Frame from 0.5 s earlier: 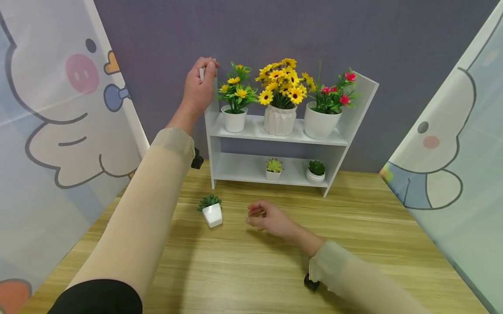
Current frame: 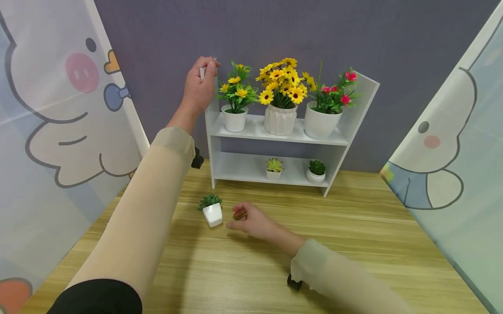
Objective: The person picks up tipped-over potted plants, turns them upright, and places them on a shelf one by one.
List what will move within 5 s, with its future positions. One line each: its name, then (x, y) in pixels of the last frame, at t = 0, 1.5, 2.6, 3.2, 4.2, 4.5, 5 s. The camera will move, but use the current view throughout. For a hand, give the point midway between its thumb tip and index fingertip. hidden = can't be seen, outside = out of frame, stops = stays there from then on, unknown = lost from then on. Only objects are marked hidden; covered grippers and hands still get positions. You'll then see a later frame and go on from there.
dark green succulent in white square pot: (211, 211) (215, 209) (217, 209) (220, 207) (222, 207) stops
right hand: (227, 221) (217, 215) (218, 213) (223, 213) (225, 216) (224, 216) (224, 209)

